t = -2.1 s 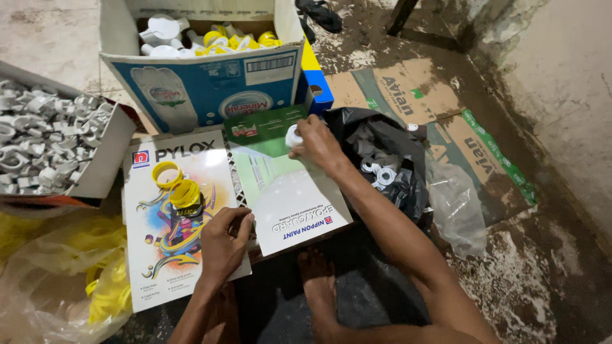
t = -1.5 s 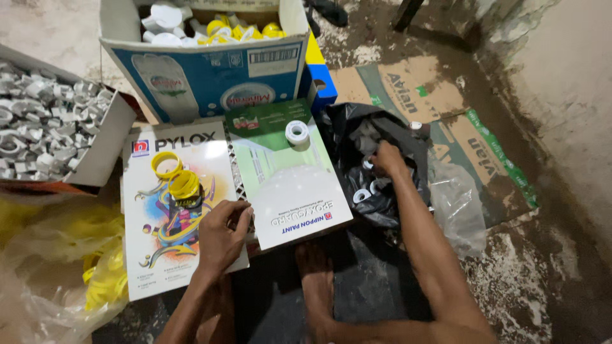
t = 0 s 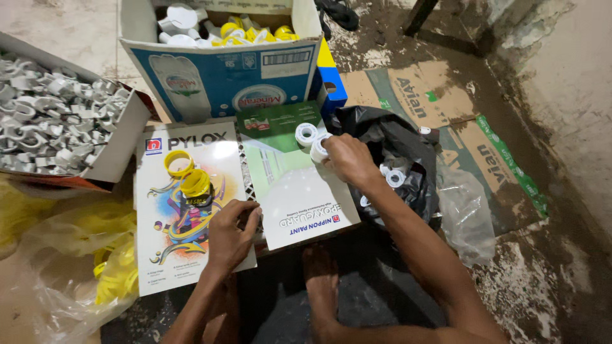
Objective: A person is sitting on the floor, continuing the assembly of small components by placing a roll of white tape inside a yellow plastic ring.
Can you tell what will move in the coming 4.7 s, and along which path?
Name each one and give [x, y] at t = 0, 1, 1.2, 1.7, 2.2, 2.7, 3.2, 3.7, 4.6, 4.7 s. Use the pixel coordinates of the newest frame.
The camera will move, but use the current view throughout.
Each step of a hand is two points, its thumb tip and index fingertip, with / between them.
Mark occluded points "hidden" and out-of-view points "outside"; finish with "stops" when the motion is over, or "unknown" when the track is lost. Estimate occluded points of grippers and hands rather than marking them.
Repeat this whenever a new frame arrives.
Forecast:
white tape roll stack: hidden hidden hidden hidden hidden [375, 175] [373, 175] [375, 172] [261, 124] [261, 124]
right hand: [327, 169]/[327, 160] [373, 195]/[374, 185] [372, 199]/[372, 196] [394, 189]/[400, 179] [392, 185]/[393, 176] [384, 172]/[381, 165] [380, 172]/[372, 172] [380, 175]/[376, 168] [265, 118]/[263, 108] [264, 117]/[265, 108]

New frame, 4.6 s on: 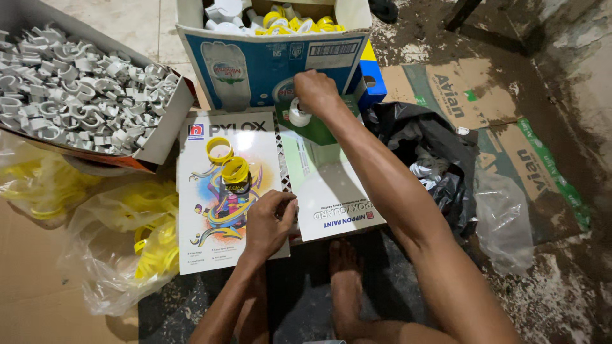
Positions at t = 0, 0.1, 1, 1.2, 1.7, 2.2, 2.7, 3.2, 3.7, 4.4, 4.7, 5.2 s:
white tape roll stack: hidden hidden hidden hidden hidden [417, 193] [415, 195] [414, 196] [385, 132] [321, 107] [326, 108] [326, 108]
black plastic bag: [426, 161] [426, 161] [419, 175] [424, 168] [428, 168] [433, 171] stops
right hand: [303, 108]/[302, 98] [303, 107]/[304, 98] [393, 108]/[403, 123] [419, 200]/[423, 193] [430, 238]/[429, 220] [406, 213]/[422, 212] [411, 222]/[420, 218] [403, 210]/[413, 200] [377, 159]/[397, 151] [321, 126]/[330, 116] [353, 109]/[357, 90] [409, 203]/[419, 202]

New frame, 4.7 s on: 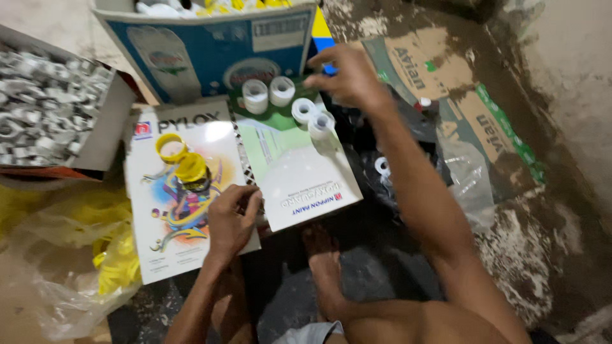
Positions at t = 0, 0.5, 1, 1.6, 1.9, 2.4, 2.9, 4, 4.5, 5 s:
white tape roll stack: hidden hidden hidden hidden hidden [371, 157] [372, 158] [307, 83] stops
right hand: [307, 91]/[310, 70] [378, 179]/[387, 177] [371, 173]/[376, 172] [391, 150]/[399, 151] [383, 155]/[391, 157] [372, 176]/[372, 164] [373, 179]/[376, 165] [329, 102]/[308, 87] [392, 161]/[392, 157] [392, 169]/[392, 159]

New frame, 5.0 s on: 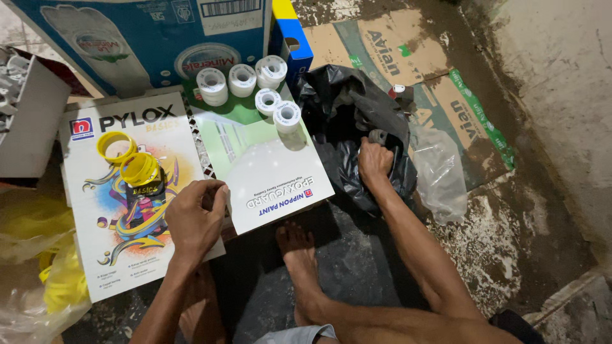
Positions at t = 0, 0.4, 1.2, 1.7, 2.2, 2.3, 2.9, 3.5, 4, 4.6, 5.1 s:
white tape roll stack: hidden hidden [365, 155] [373, 139] [380, 139] [378, 139] [375, 139] [286, 111] [220, 118] [210, 115] [216, 110]
left hand: [226, 196]/[224, 192] [225, 195]/[223, 192] [226, 196]/[224, 192] [225, 197]/[223, 193] [225, 196]/[223, 193] [225, 196]/[223, 193] [226, 199]/[222, 194] [224, 197]/[221, 194] [226, 198]/[223, 195] [228, 197]/[223, 193] [151, 189]/[127, 182]
right hand: [365, 159]/[365, 149] [360, 161]/[355, 149] [358, 167]/[358, 172] [376, 153]/[374, 138] [378, 144]/[385, 135] [378, 148]/[385, 138] [380, 152]/[382, 127] [292, 137]/[270, 90] [234, 128]/[196, 103] [236, 132]/[185, 88] [212, 126]/[205, 90]

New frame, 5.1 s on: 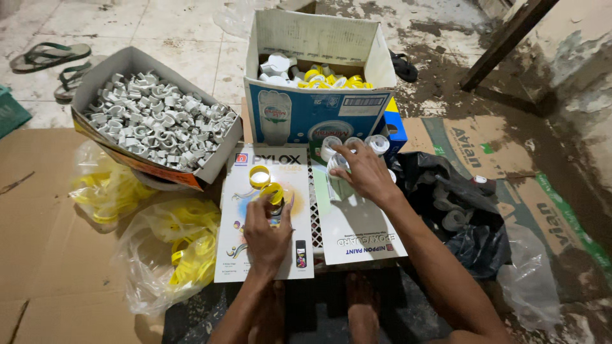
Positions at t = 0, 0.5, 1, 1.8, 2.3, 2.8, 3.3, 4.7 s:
white tape roll: hidden [329, 192] [317, 204] [311, 202] [311, 208] [311, 209] [312, 212] hidden
yellow plastic ring: [272, 194] [286, 192] [299, 203] [293, 199] [297, 206] [303, 205] [307, 207] [291, 203]
left hand: [286, 210]/[272, 201] [292, 216]/[292, 211] [299, 225]/[304, 210] [297, 214]/[281, 188] [297, 215]/[295, 197] [310, 219]/[305, 203] [308, 220]/[304, 206] [286, 206]/[286, 192]
right hand: [332, 176]/[334, 152] [323, 204]/[327, 183] [316, 218]/[317, 194] [312, 217]/[309, 199] [307, 224]/[308, 199] [313, 224]/[313, 197] [317, 214]/[314, 203] [294, 231]/[292, 199]

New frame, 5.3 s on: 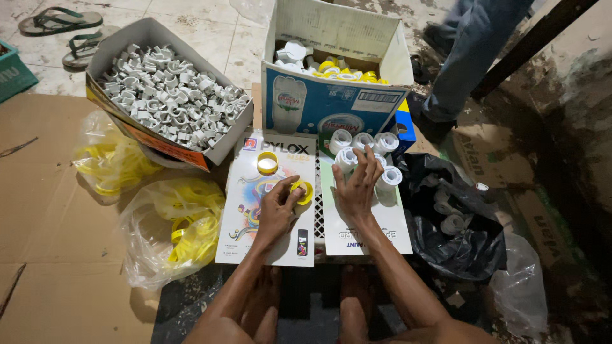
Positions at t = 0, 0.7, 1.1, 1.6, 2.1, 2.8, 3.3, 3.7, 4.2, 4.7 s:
white tape roll: hidden [316, 190] [309, 191] [313, 197] [314, 199] [313, 196] [349, 112] hidden hidden hidden
yellow plastic ring: [301, 192] [301, 191] [302, 189] [309, 191] [310, 195] [308, 195] [343, 114] [367, 78] hidden hidden
left hand: [300, 195]/[299, 181] [297, 193]/[297, 180] [311, 202]/[303, 180] [311, 206]/[311, 185] [316, 211]/[314, 195] [310, 198]/[308, 188] [305, 198]/[309, 195] [305, 199]/[309, 198] [310, 201]/[307, 196] [285, 178]/[265, 152]
right hand: [337, 172]/[354, 157] [313, 208]/[320, 181] [306, 210]/[309, 185] [319, 198]/[312, 185] [318, 198]/[314, 192] [306, 213]/[309, 185] [342, 125]/[350, 102] [359, 92]/[371, 77] [331, 174]/[339, 158] [344, 178]/[353, 155]

